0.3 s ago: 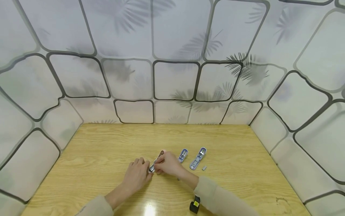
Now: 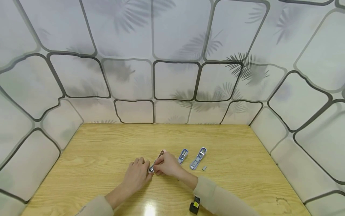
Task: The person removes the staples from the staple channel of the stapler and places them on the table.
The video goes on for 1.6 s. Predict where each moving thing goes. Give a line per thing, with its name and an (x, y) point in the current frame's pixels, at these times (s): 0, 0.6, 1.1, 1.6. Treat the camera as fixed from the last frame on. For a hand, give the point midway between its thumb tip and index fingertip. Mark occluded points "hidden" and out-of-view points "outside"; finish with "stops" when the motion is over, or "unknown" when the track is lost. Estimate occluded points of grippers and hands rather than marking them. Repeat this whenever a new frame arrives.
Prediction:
small strip of silver staples: (153, 167) (153, 167) (160, 172) (156, 181)
right hand: (153, 168) (154, 166) (160, 171) (157, 180)

